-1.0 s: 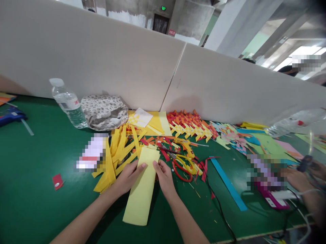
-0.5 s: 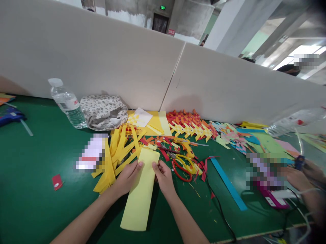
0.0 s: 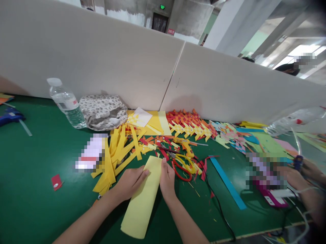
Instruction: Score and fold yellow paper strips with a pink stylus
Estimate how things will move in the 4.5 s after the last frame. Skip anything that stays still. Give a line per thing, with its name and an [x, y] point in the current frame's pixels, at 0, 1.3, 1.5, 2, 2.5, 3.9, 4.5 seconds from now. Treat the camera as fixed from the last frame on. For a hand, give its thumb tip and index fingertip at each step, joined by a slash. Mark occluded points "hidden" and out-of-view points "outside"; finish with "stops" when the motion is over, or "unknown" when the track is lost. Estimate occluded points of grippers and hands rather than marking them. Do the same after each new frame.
pale yellow paper strip: [145, 196] [147, 180] [143, 172] [140, 167] [136, 163] [147, 180] [151, 178]
left hand: [148, 171]/[144, 179] [144, 167]/[136, 179] [139, 162]/[132, 174] [134, 158]/[130, 171] [130, 155]/[131, 165] [149, 174]/[152, 174] [148, 185]/[152, 181]
right hand: [164, 159]/[156, 167] [155, 163]/[160, 178] [150, 167]/[157, 180] [148, 167]/[156, 181] [148, 168]/[157, 180] [167, 161]/[155, 169] [152, 165]/[148, 165]

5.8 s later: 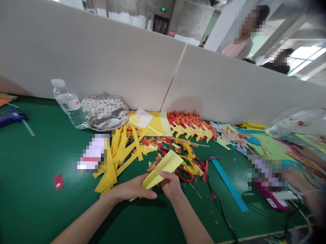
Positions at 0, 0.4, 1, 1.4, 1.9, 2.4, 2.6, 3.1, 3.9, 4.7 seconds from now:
pale yellow paper strip: [157, 174] [156, 173] [154, 174] [154, 172] [154, 171] [162, 165] [161, 165] [167, 162] stops
left hand: [156, 195]/[156, 186] [157, 188]/[155, 184] [156, 178]/[154, 185] [155, 174]/[155, 178] [154, 172]/[153, 180] [151, 170]/[154, 169] [150, 171]/[153, 172] [148, 168]/[151, 164] [148, 169]/[150, 168] [153, 173]/[150, 173]
right hand: [160, 172]/[157, 158] [161, 175]/[158, 158] [158, 170]/[158, 160] [155, 164]/[159, 159] [155, 163]/[159, 159] [165, 157]/[170, 154] [159, 160]/[165, 155] [166, 158]/[172, 154] [157, 162]/[161, 158] [155, 164]/[159, 160]

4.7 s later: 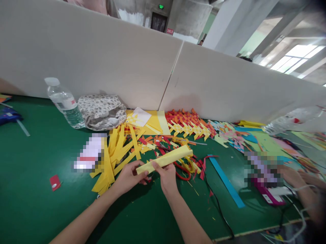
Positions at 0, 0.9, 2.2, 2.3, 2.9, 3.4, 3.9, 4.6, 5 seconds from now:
pale yellow paper strip: [165, 160] [158, 153] [149, 172] [149, 172] [144, 174] [144, 178] [145, 182] [145, 181] [143, 189]
left hand: [151, 172]/[147, 171] [148, 170]/[147, 179] [150, 168]/[149, 179] [149, 168]/[149, 179] [149, 167]/[149, 174] [150, 168]/[151, 174] [151, 170]/[148, 180] [151, 172]/[150, 181] [150, 170]/[150, 178]

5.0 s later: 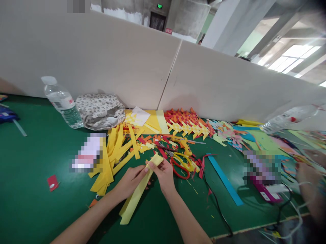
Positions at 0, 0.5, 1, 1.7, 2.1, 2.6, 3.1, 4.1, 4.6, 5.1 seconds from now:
pale yellow paper strip: [142, 188] [139, 188] [140, 196] [143, 186] [140, 177] [154, 158] [161, 155] [165, 159] stops
left hand: [149, 169]/[149, 177] [149, 168]/[147, 177] [152, 174]/[147, 183] [156, 180]/[154, 183] [152, 170]/[148, 177] [150, 169]/[146, 174] [148, 168]/[145, 172] [148, 168]/[145, 172] [150, 172]/[147, 175] [151, 173]/[149, 178]
right hand: [150, 162]/[152, 159] [153, 159]/[154, 159] [150, 163]/[153, 163] [162, 156]/[158, 157] [147, 163]/[146, 161] [150, 160]/[150, 161] [155, 157]/[154, 165] [146, 164]/[146, 177] [157, 159]/[158, 174] [173, 153]/[169, 168]

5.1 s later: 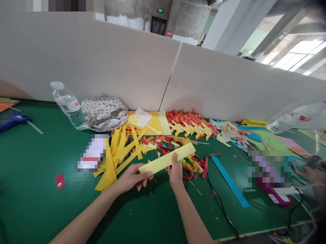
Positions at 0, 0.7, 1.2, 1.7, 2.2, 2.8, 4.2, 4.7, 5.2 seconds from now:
pale yellow paper strip: [167, 160] [150, 184] [144, 194] [148, 191] [148, 189] [148, 187] [143, 186] [146, 189] [145, 191]
left hand: [153, 173]/[151, 178] [124, 192]/[127, 194] [128, 203]/[134, 194] [130, 199]/[139, 194] [139, 197]/[144, 193] [135, 193]/[143, 189] [132, 190]/[129, 189] [129, 191]/[132, 187] [125, 189]/[128, 190]
right hand: [174, 153]/[171, 168] [182, 174]/[186, 161] [162, 200]/[154, 201] [162, 197]/[153, 198] [153, 196]/[150, 191] [157, 192]/[151, 192] [154, 184]/[148, 178] [140, 190]/[137, 189] [140, 188]/[136, 190]

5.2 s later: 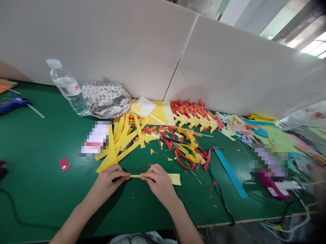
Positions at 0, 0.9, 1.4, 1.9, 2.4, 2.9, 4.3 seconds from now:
left hand: [128, 175]/[131, 176] [133, 177]/[137, 175] [134, 175]/[138, 177] [144, 175]/[147, 177] [140, 174]/[142, 174] [138, 172]/[139, 175] [138, 173]/[139, 176]
right hand: [142, 175]/[139, 176] [147, 181]/[143, 174] [155, 176]/[151, 175] [155, 176]/[152, 176] [158, 175]/[154, 178] [157, 175]/[153, 178] [148, 176]/[143, 174]

